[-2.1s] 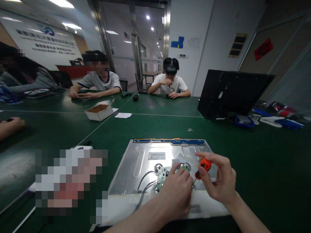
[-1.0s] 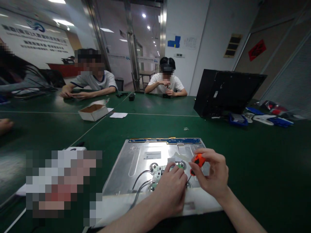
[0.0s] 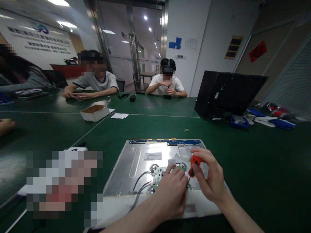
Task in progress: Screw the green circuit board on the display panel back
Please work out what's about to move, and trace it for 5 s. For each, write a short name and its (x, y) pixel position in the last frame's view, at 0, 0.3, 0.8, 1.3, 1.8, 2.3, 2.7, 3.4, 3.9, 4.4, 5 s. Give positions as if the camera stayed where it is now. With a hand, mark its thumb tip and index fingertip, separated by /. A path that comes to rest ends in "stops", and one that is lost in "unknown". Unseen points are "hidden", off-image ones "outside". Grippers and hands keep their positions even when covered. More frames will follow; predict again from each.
orange and black screwdriver: (194, 165) (198, 167) (192, 163) (194, 164) (201, 168) (192, 163) (191, 164) (194, 163) (199, 164) (194, 161) (193, 162)
right hand: (196, 166)/(194, 156) (191, 168)/(198, 157) (197, 165)/(191, 154) (195, 165)/(194, 155) (192, 166)/(199, 159) (197, 166)/(191, 152) (193, 164)/(188, 152) (195, 163)/(194, 153) (192, 164)/(199, 154) (193, 162)/(193, 150) (197, 164)/(192, 151)

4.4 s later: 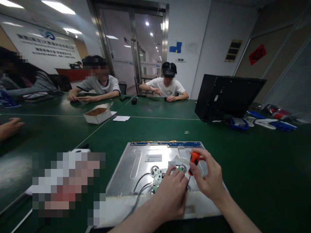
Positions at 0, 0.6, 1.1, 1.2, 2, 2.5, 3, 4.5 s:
left hand: (186, 196)/(189, 188) (187, 192)/(190, 186) (186, 191)/(188, 188) (186, 191)/(187, 189) (186, 187)/(190, 183) (185, 187)/(190, 182) (186, 186)/(190, 182) (186, 190)/(190, 184)

